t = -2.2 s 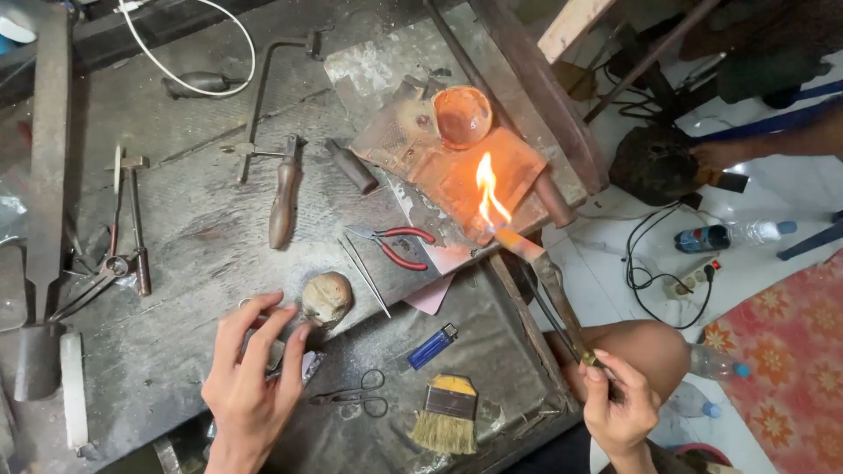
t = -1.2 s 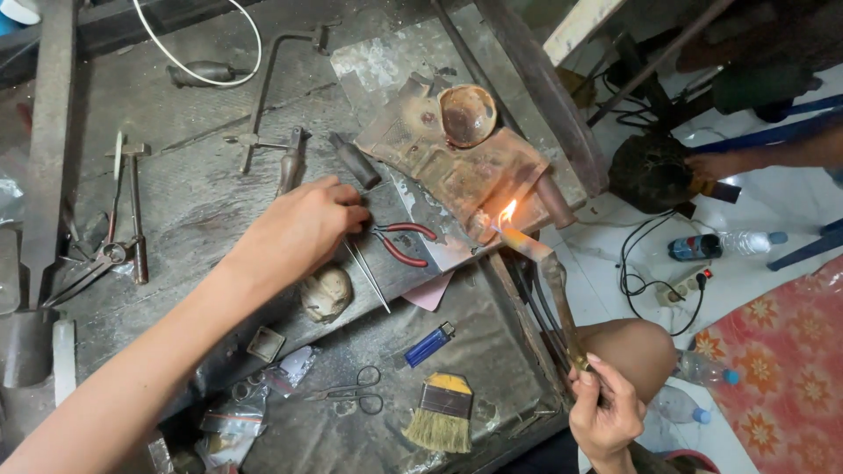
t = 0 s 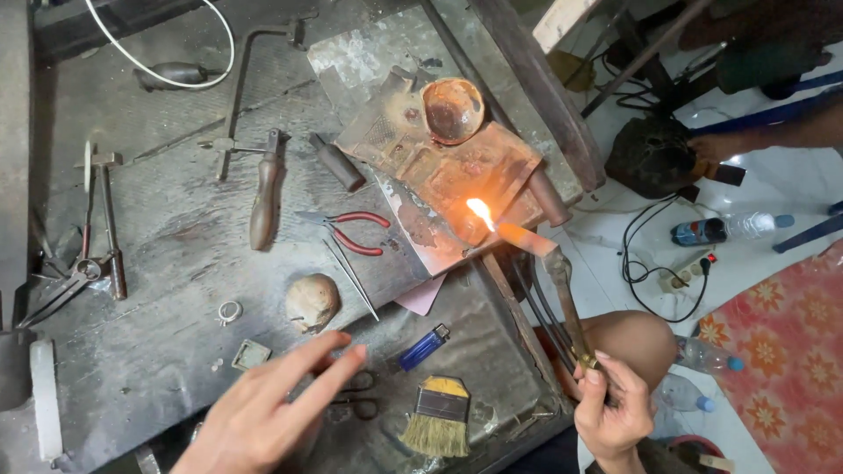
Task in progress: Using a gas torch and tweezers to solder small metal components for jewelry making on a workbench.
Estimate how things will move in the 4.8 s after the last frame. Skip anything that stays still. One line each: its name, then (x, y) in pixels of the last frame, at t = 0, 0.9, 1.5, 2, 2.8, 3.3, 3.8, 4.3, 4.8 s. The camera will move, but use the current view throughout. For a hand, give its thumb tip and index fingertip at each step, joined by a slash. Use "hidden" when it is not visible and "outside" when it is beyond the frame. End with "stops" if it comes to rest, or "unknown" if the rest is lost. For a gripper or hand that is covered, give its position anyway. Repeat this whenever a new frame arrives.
gas torch: (561, 280) (560, 288) (568, 293) (570, 295) (562, 303) (574, 307) stops
left hand: (316, 395)/(352, 354) (371, 421)/(409, 388) (376, 411)/(409, 386) (369, 408)/(403, 384) (372, 408)/(401, 383) (373, 405)/(400, 382) (368, 402)/(397, 382) stops
right hand: (596, 369)/(604, 356) (593, 378)/(603, 364) (598, 382)/(606, 369) (599, 382)/(609, 369) (593, 387)/(601, 376) stops

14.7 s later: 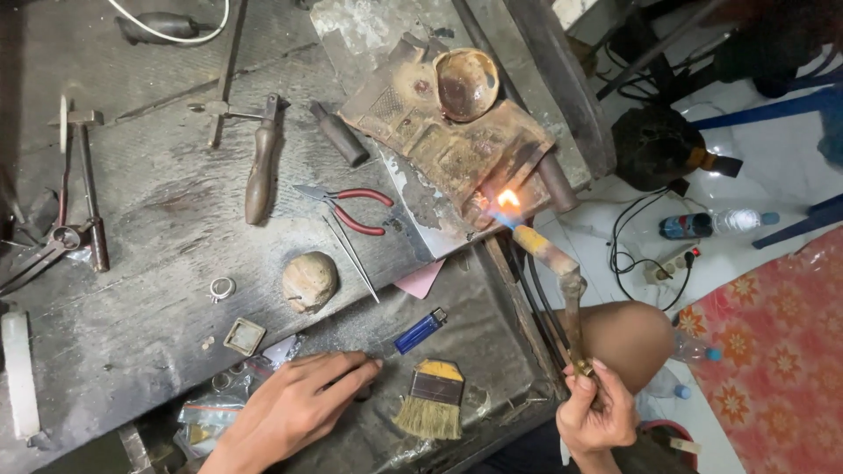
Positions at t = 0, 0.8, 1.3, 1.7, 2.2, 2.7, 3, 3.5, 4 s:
left hand: (357, 389)/(375, 366) (355, 388)/(374, 367) (358, 387)/(376, 366) (355, 387)/(375, 366) (354, 389)/(375, 366) (352, 388)/(374, 363) (352, 390)/(372, 364) (367, 393)/(329, 412) (358, 392)/(346, 395)

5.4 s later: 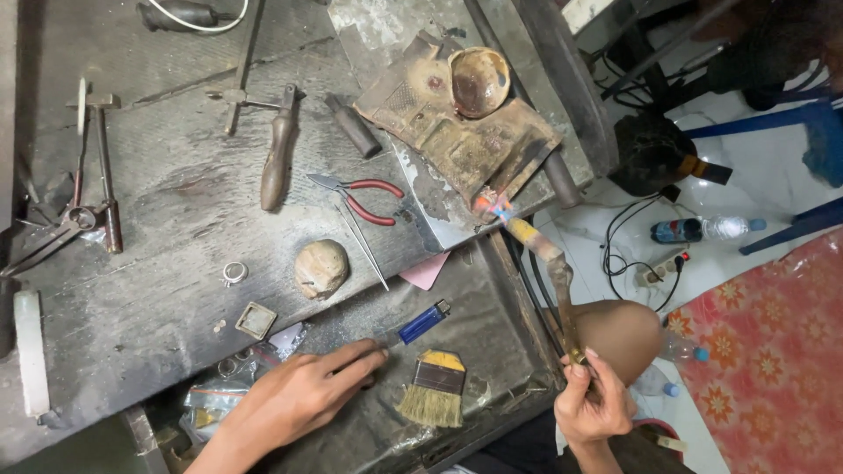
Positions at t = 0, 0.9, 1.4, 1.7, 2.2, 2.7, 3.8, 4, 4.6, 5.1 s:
left hand: (361, 382)/(379, 354) (334, 389)/(387, 360) (371, 396)/(387, 364) (370, 393)/(389, 364) (366, 387)/(386, 359) (366, 386)/(350, 384) (353, 390)/(388, 371) (347, 385)/(387, 369) (355, 384)/(391, 365) (351, 391)/(391, 365)

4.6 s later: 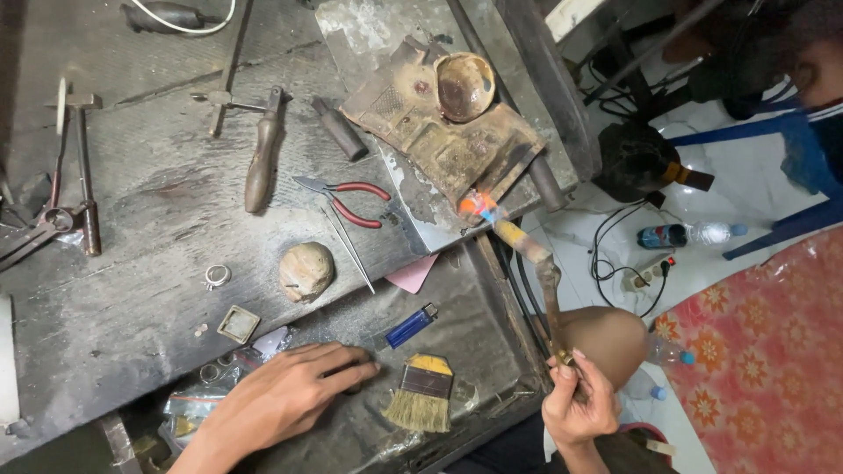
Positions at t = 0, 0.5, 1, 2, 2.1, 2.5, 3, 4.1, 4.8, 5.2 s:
gas torch: (548, 284) (553, 284) (553, 282) (553, 284) (553, 284) (555, 286) (548, 284) (555, 284) (565, 275) (565, 272)

